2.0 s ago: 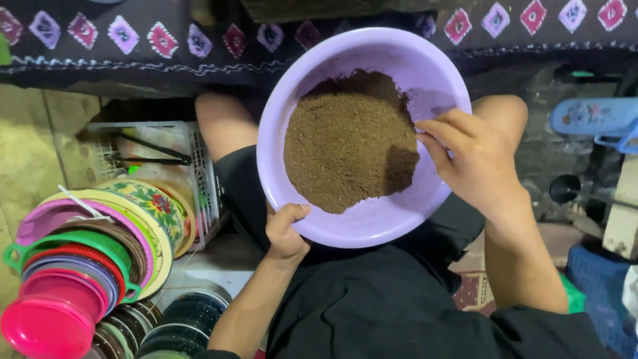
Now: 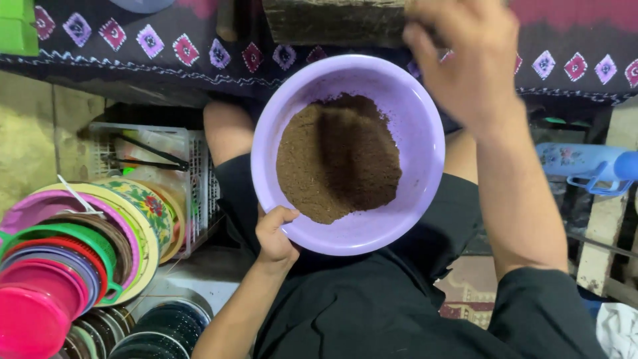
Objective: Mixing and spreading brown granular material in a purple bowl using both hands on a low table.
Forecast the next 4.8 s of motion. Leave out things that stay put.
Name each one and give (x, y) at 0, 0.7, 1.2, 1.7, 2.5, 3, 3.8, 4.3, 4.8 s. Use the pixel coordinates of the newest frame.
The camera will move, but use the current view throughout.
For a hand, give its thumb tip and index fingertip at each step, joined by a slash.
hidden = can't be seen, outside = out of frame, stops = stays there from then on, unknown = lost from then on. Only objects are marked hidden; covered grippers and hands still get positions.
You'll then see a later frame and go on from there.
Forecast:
purple plastic bowl: (348, 156) (365, 161) (361, 157) (365, 160) (365, 157) (354, 150) (345, 144) (351, 147) (351, 146)
brown granular material: (338, 159) (354, 163) (347, 160) (346, 163) (343, 161) (340, 154) stops
right hand: (403, 45)/(401, 38) (399, 132)/(400, 139) (403, 140)/(402, 144) (380, 145)/(381, 147) (379, 145)/(390, 152) (386, 111)/(393, 110) (371, 121)/(348, 111) (373, 126)/(371, 126) (378, 125)/(380, 126)

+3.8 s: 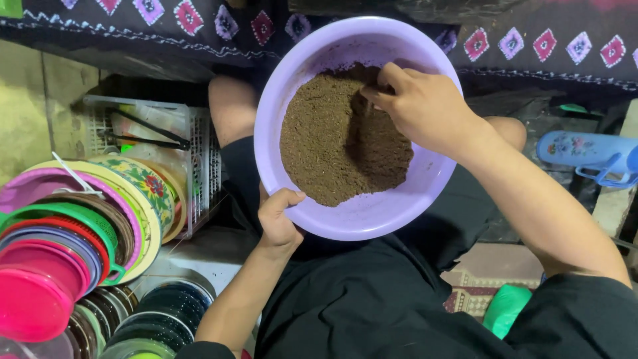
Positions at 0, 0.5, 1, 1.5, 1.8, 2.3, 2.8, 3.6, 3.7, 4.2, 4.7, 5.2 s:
purple plastic bowl: (359, 129) (364, 132) (364, 130) (361, 133) (361, 129) (356, 131) (352, 135) (348, 134) (351, 134) (358, 137) (356, 146) (389, 163)
brown granular material: (345, 136) (348, 138) (348, 138) (347, 139) (345, 135) (342, 135) (340, 137) (324, 127) (327, 127) (338, 131) (342, 150) (384, 179)
left hand: (296, 197)/(287, 175) (305, 199)/(285, 165) (306, 199)/(287, 167) (309, 197)/(286, 163) (308, 193)/(286, 159) (304, 192)/(282, 160) (289, 190)/(284, 161) (291, 189)/(272, 157) (290, 188)/(272, 155) (296, 189)/(274, 151) (295, 203)/(269, 169) (322, 223)/(303, 187)
right hand: (389, 105)/(365, 92) (391, 110)/(389, 110) (396, 109)/(398, 110) (402, 119)/(403, 116) (394, 133)/(394, 134) (382, 129)/(396, 129) (418, 53)/(425, 61) (356, 111)/(341, 78) (361, 106)/(342, 84) (389, 109)/(388, 106) (403, 132)/(398, 133) (435, 171)/(437, 178)

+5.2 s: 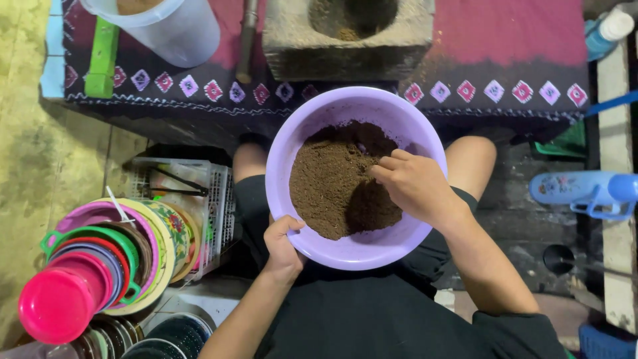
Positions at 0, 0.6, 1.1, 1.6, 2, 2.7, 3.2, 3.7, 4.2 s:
purple plastic bowl: (357, 178) (364, 174) (349, 166) (345, 157) (338, 156) (337, 151) (351, 152) (342, 153) (354, 150)
brown granular material: (345, 181) (349, 172) (332, 165) (323, 155) (315, 154) (320, 154) (328, 148) (314, 149) (327, 139)
left hand: (304, 226)/(292, 203) (311, 218)/(298, 194) (306, 200)/(286, 176) (297, 201)/(280, 179) (294, 200)/(276, 177) (296, 189)/(275, 162) (306, 190)/(288, 161) (299, 199)/(281, 175) (306, 199)/(291, 177)
right hand: (381, 171)/(385, 178) (365, 174)/(355, 158) (353, 162)/(363, 165) (354, 151)/(359, 153) (328, 153)/(335, 158) (329, 161)/(332, 163) (316, 165)/(319, 165) (317, 163)/(321, 164) (327, 170)/(327, 173)

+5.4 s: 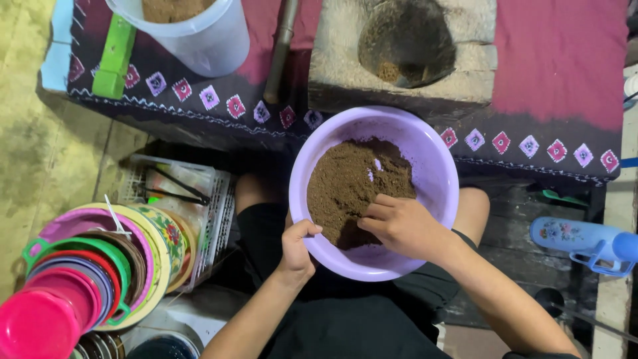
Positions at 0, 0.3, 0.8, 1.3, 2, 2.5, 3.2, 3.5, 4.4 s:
purple plastic bowl: (374, 193) (369, 193) (369, 197) (361, 202) (377, 208) (381, 206) (368, 206) (375, 209) (383, 208)
brown granular material: (359, 189) (358, 192) (359, 196) (350, 201) (364, 206) (368, 202) (355, 201) (361, 203) (368, 203)
left hand: (321, 228)/(300, 201) (318, 229)/(298, 204) (323, 232)/(303, 202) (311, 238)/(291, 210) (322, 244)/(304, 212) (325, 241)/(307, 209) (321, 250)/(302, 218) (319, 251)/(306, 224) (332, 240)/(316, 198)
right hand: (365, 222)/(369, 226) (363, 216)/(367, 220) (404, 125)/(407, 125) (383, 148)/(378, 134) (366, 228)/(364, 220) (396, 217)/(386, 217) (373, 241)/(359, 221) (378, 229)/(362, 217) (350, 242)/(331, 213)

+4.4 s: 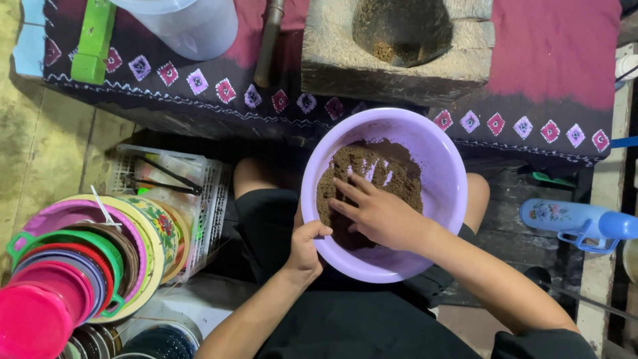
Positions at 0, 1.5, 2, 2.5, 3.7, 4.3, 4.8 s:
purple plastic bowl: (384, 195) (386, 200) (406, 196) (436, 188) (441, 209) (419, 223) (429, 225)
brown granular material: (369, 190) (371, 195) (392, 188) (417, 181) (423, 198) (415, 214) (418, 216)
left hand: (333, 229)/(315, 187) (328, 230)/(325, 197) (350, 220)/(348, 192) (382, 208)/(381, 178) (389, 211)/(395, 173) (365, 224)/(368, 203) (384, 211)/(381, 171)
right hand: (351, 230)/(332, 202) (378, 223)/(365, 217) (384, 232)/(374, 206) (398, 232)/(402, 211) (411, 244)/(417, 198) (408, 255)/(417, 218) (413, 258)/(423, 222)

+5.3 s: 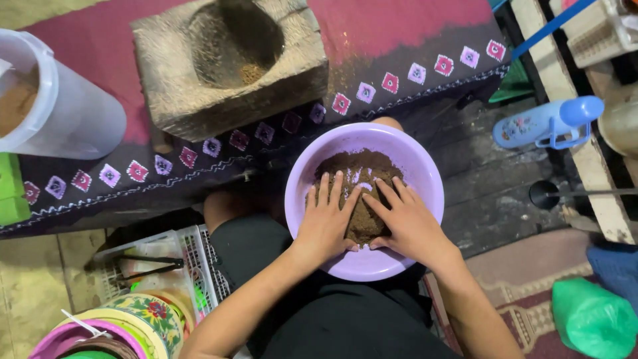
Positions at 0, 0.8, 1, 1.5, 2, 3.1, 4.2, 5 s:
left hand: (353, 251)/(358, 188) (337, 212)/(341, 206) (339, 207)/(345, 189) (361, 233)/(371, 204) (358, 228)/(360, 218) (358, 235)/(357, 199) (339, 204)/(341, 179) (339, 219)/(332, 216)
right hand: (373, 246)/(365, 196) (393, 220)/(381, 205) (395, 222)/(383, 203) (395, 209)/(377, 196) (376, 215)/(371, 192) (387, 225)/(377, 211) (403, 223)/(381, 202) (411, 237)/(383, 213)

